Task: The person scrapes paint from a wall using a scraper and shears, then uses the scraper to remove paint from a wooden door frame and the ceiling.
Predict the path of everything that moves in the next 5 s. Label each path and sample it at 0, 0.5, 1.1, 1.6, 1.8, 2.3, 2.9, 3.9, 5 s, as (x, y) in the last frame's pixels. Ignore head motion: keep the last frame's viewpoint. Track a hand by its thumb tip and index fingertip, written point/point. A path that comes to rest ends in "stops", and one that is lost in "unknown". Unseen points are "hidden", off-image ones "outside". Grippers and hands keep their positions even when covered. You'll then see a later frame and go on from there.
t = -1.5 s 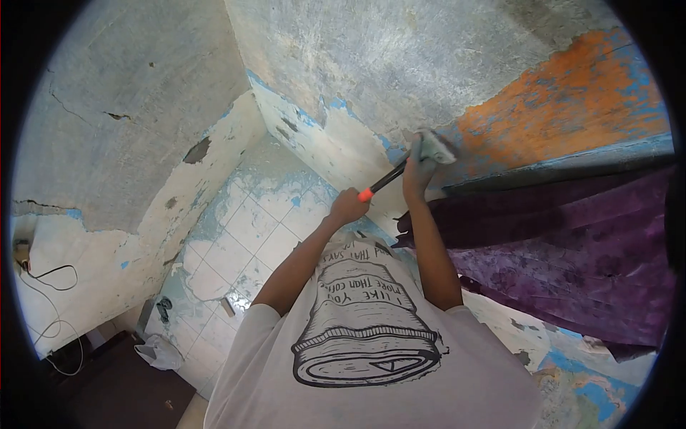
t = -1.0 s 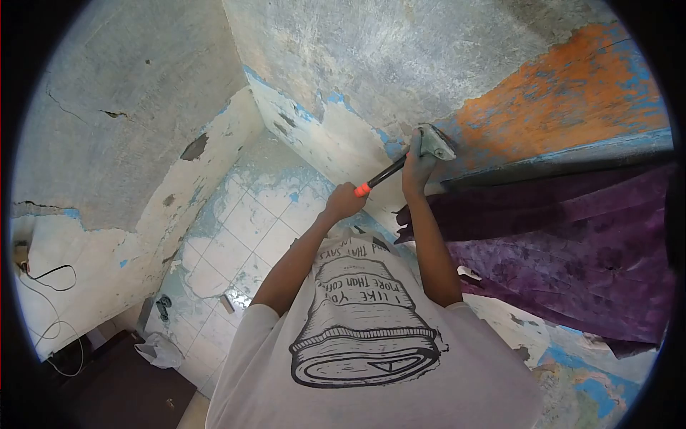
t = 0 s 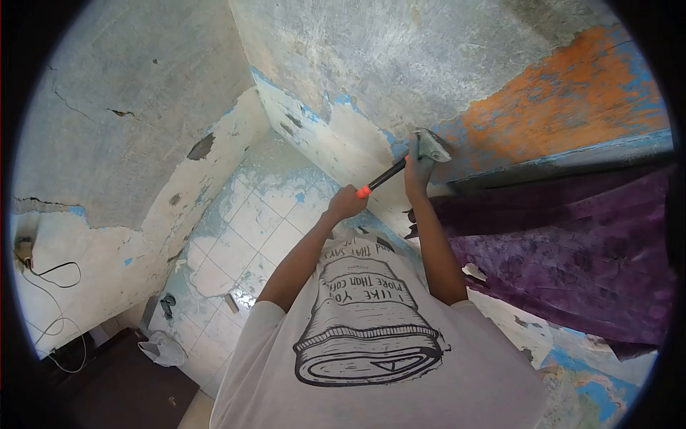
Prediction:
paint scraper with orange and black handle: (392, 171) (406, 166) (394, 170) (402, 170) (419, 166) (438, 190) (415, 206) (456, 146) (422, 147)
left hand: (369, 195)/(355, 199) (379, 191)/(365, 196) (372, 195)/(359, 200) (382, 199)/(368, 205) (409, 204)/(391, 213) (433, 199)/(425, 177) (360, 186)/(379, 178) (464, 150)/(456, 122) (448, 141)/(439, 134)
right hand: (416, 134)/(411, 139) (427, 129)/(425, 133) (414, 137)/(414, 139) (421, 138)/(415, 145) (427, 149)/(418, 154) (428, 193)/(427, 190) (472, 233)/(459, 217) (491, 147)/(484, 175) (415, 144)/(418, 168)

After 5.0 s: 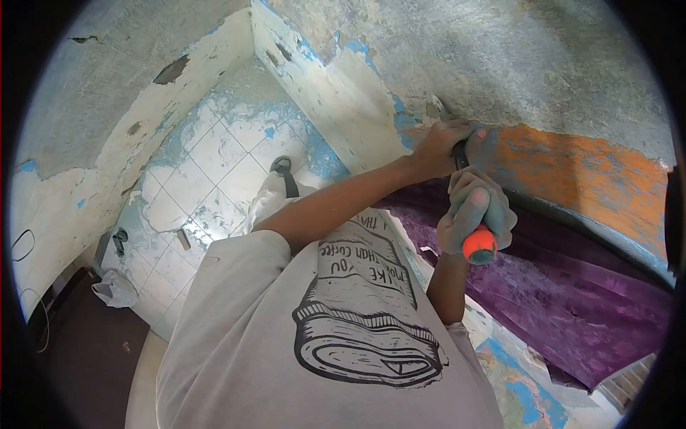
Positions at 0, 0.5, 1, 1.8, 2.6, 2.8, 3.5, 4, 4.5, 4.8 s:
paint scraper with orange and black handle: (461, 160) (456, 160) (454, 160) (442, 149) (450, 154) (441, 148) (367, 131) (353, 127) (358, 111) (364, 106)
left hand: (482, 154)/(474, 141) (477, 154)/(474, 141) (474, 156)/(468, 147) (462, 127)/(458, 126) (475, 130)/(464, 135) (461, 136)/(449, 139) (351, 120)/(377, 111) (335, 157)/(334, 151) (331, 135)/(312, 143) (332, 126)/(316, 133)
right hand: (475, 177)/(461, 198) (465, 199)/(454, 203) (463, 201)/(459, 191) (427, 154)/(438, 186) (414, 170)/(433, 199) (427, 172)/(439, 196) (368, 155)/(371, 138) (383, 89)/(374, 88) (417, 83)/(395, 93) (424, 83)/(401, 97)

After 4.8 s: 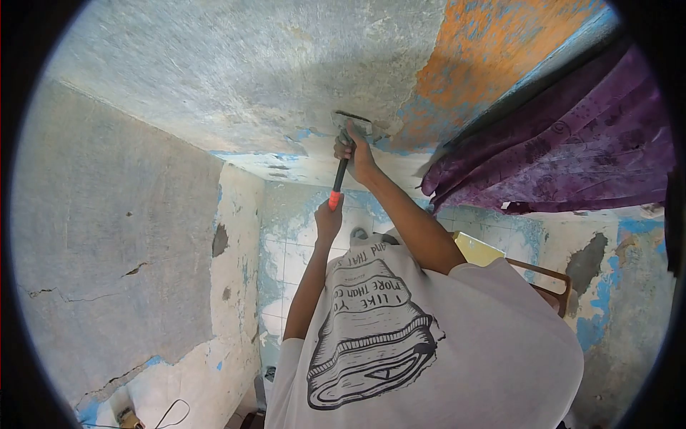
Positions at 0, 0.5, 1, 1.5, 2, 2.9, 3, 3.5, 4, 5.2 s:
paint scraper with orange and black handle: (342, 168) (340, 169) (341, 165) (338, 169) (338, 168) (341, 166) (339, 167) (339, 169) (345, 165) (466, 126)
left hand: (342, 196)/(338, 209) (335, 195)/(331, 206) (332, 193)/(329, 201) (331, 196)/(327, 203) (327, 196)/(324, 202) (327, 194)/(324, 200) (326, 195)/(323, 201) (328, 197)/(324, 204) (331, 194)/(328, 200) (449, 177)/(449, 199)
right hand: (349, 120)/(351, 143) (356, 117)/(355, 145) (360, 113)/(359, 144) (358, 114)/(358, 145) (363, 113)/(359, 144) (367, 112)/(363, 143) unknown

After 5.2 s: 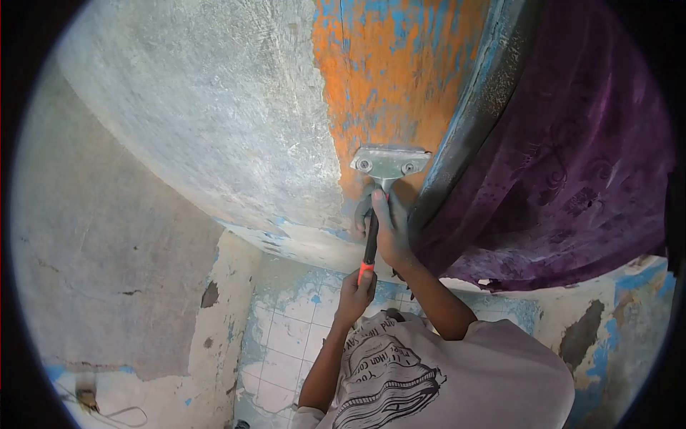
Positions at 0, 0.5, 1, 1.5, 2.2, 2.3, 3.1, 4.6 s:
paint scraper with orange and black handle: (374, 225) (369, 205) (370, 219) (355, 277) (391, 182) (406, 190) (410, 198) (410, 213)
left hand: (367, 269)/(371, 288) (372, 268)/(389, 292) (373, 267)/(392, 290) (344, 258)/(346, 252) (363, 140)/(410, 150) (391, 142)/(425, 156) (410, 131)/(424, 162) (412, 129)/(423, 168)
right hand: (374, 194)/(364, 205) (387, 210)/(374, 231) (382, 251)/(371, 249) (344, 292)/(355, 277) (391, 284)/(392, 270) (411, 281)/(413, 257) (426, 291)/(396, 280) (434, 294)/(393, 301)

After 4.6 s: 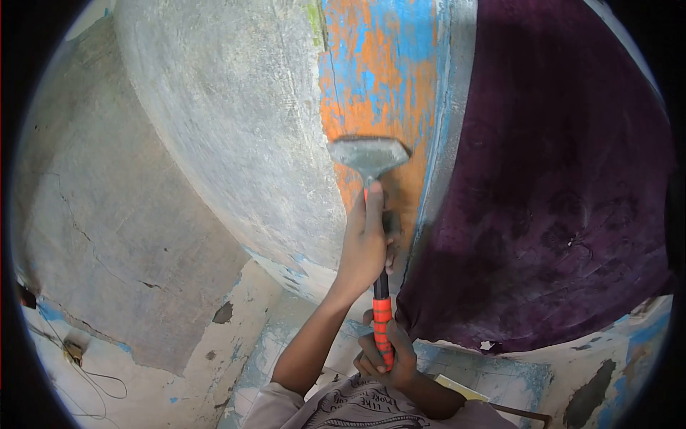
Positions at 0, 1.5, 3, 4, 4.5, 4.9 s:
paint scraper with orange and black handle: (377, 247) (364, 230) (360, 240) (363, 211) (353, 211) (355, 218)
left hand: (375, 182)/(389, 213) (356, 137)/(372, 165) (359, 154)/(372, 184) (353, 103)/(368, 139) (349, 102)/(363, 136) (355, 108)/(368, 143)
right hand: (398, 321)/(363, 321) (384, 300)/(358, 320) (371, 310)/(348, 334) (385, 281)/(358, 310) (376, 284)/(348, 314) (377, 293)/(346, 322)

